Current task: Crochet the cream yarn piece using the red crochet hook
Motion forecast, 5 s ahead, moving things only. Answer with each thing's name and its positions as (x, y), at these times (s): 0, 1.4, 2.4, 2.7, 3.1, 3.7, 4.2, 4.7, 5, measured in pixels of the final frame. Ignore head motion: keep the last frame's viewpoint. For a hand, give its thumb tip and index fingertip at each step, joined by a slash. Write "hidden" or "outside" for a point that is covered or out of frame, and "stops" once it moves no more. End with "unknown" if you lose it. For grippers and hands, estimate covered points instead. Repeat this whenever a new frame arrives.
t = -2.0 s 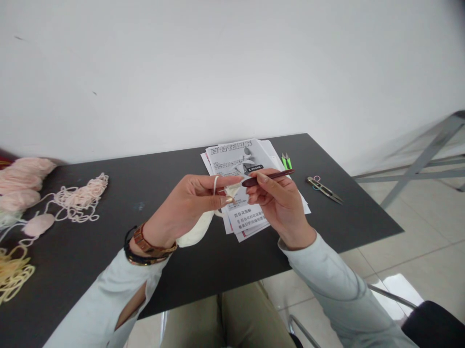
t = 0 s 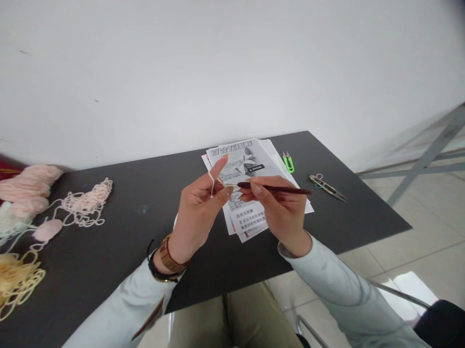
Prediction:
cream crochet piece: (233, 192) (226, 194) (220, 197) (216, 200) (214, 204) (213, 210) stops
left hand: (235, 189)/(225, 158) (219, 194)/(226, 157) (215, 196)/(228, 160) (214, 200)/(232, 164) (213, 204)/(236, 170) (211, 209)/(242, 176) (206, 211)/(241, 180) stops
right hand: (252, 187)/(253, 180) (253, 199)/(254, 192) (261, 197)/(261, 189) (263, 194)/(262, 187) (263, 193)/(263, 186) stops

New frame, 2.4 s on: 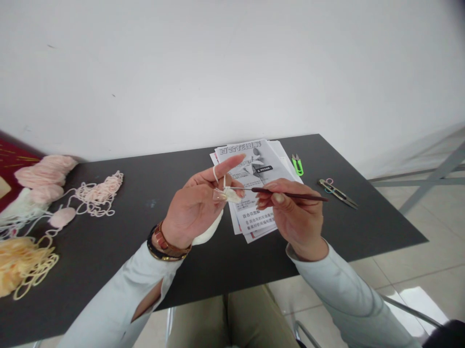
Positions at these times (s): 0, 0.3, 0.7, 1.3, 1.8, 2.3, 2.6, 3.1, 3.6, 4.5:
red crochet hook: (283, 194) (283, 193) (281, 191) (280, 190) (281, 192) (280, 191) (280, 191) (283, 191) (286, 193) (264, 183)
cream crochet piece: (230, 194) (227, 197) (225, 202) (224, 207) (223, 208) (224, 209) (224, 209) (224, 210) (224, 213) (241, 197)
left hand: (226, 193)/(241, 158) (225, 198)/(245, 162) (224, 202)/(249, 169) (221, 206)/(254, 175) (217, 208)/(253, 179) (220, 209)/(254, 179) (218, 209)/(254, 181) (219, 209)/(257, 184) (221, 210)/(258, 190) (244, 203)/(256, 178)
right hand: (272, 197)/(273, 189) (275, 195)/(274, 187) (275, 193)/(275, 186) (278, 190)/(276, 185) (277, 194)/(275, 189) (277, 191)/(274, 186) (278, 191)/(275, 187) (281, 195)/(278, 192) (283, 194)/(278, 192) (266, 176)/(257, 181)

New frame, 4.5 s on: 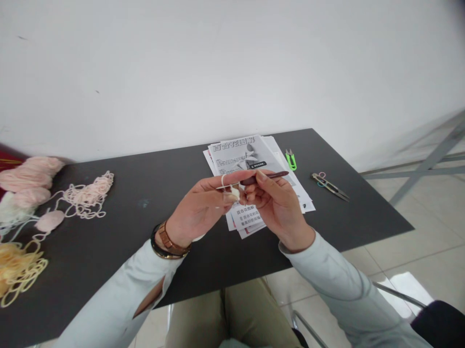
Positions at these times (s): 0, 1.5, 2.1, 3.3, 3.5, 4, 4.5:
red crochet hook: (256, 179) (260, 177) (255, 177) (268, 182) (265, 182) (266, 181) (265, 172)
cream crochet piece: (234, 194) (240, 185) (238, 184) (242, 187) (239, 187) (241, 185) (241, 182)
left hand: (237, 199)/(248, 175) (235, 187)/(233, 153) (237, 181)/(215, 143) (233, 186)/(235, 153) (242, 193)/(234, 143) (242, 187)/(227, 139) (237, 185)/(223, 143)
right hand: (258, 172)/(250, 178) (259, 170)/(254, 173) (253, 176)/(251, 171) (252, 184)/(258, 176) (249, 185)/(256, 178) (250, 182)/(256, 175) (260, 170)/(255, 167)

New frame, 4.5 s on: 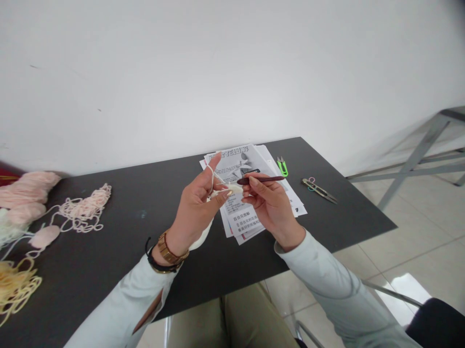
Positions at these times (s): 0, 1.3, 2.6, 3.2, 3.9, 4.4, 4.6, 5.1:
red crochet hook: (256, 180) (257, 184) (274, 182) (274, 194) (256, 230) (259, 211) (253, 223) (260, 227)
cream crochet piece: (235, 190) (236, 207) (237, 211) (235, 209) (229, 192) (233, 189) (233, 190) (230, 186)
left hand: (231, 193)/(217, 155) (236, 209)/(232, 176) (236, 212)/(238, 196) (236, 209)/(227, 178) (229, 193)/(207, 163) (229, 191)/(217, 162) (229, 191)/(209, 158) (227, 187)/(206, 152)
right hand: (252, 178)/(247, 175) (259, 178)/(252, 184) (270, 181)/(262, 188) (258, 198)/(250, 202) (240, 219)/(231, 216) (251, 210)/(239, 205) (245, 220)/(232, 211) (248, 221)/(236, 211)

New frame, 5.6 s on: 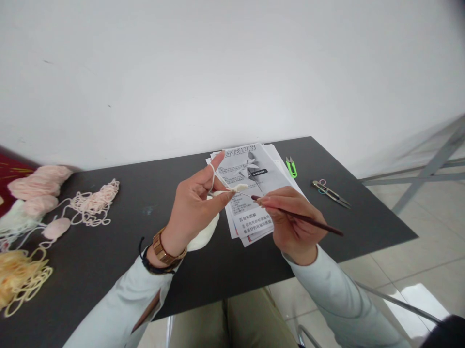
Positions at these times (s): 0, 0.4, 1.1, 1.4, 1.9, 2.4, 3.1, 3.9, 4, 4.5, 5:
red crochet hook: (289, 213) (284, 183) (269, 186) (273, 189) (263, 188) (262, 187) (273, 189) (269, 187) (269, 188) (272, 191) (279, 193)
cream crochet piece: (240, 189) (240, 197) (245, 196) (242, 200) (237, 196) (236, 199) (239, 196) (241, 197) (240, 197) (238, 200) (240, 201)
left hand: (238, 192)/(226, 155) (241, 200)/(237, 166) (246, 202)/(247, 175) (242, 196)/(245, 180) (237, 188)/(231, 164) (230, 185)/(238, 164) (243, 193)/(236, 167) (238, 203)/(234, 166) (242, 203)/(236, 166) (242, 191)/(242, 176) (240, 196)/(239, 170)
right hand: (267, 206)/(264, 203) (279, 178)/(272, 182) (258, 186)/(255, 184) (251, 195)/(252, 190) (252, 188)/(249, 185) (251, 189)/(249, 187) (249, 195)/(250, 189) (255, 189)/(255, 185) (253, 190)/(253, 186) (249, 198)/(251, 193) (252, 200)/(254, 195)

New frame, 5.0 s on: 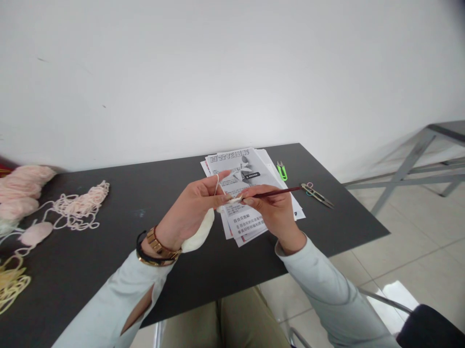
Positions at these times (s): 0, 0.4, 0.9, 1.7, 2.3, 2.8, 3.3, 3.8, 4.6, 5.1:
left hand: (233, 196)/(232, 172) (232, 194)/(237, 175) (237, 195)/(235, 176) (234, 201)/(231, 165) (232, 196)/(237, 182) (228, 197)/(233, 185) (237, 194)/(231, 166) (234, 194)/(226, 166) (237, 196)/(235, 172) (238, 198)/(229, 168)
right hand: (244, 200)/(247, 195) (242, 200)/(245, 196) (242, 204)/(243, 200) (245, 204)/(247, 200) (249, 197)/(254, 192) (250, 194)/(252, 189) (244, 198)/(247, 192) (251, 189)/(251, 185) (243, 197)/(246, 193) (252, 189)/(253, 185)

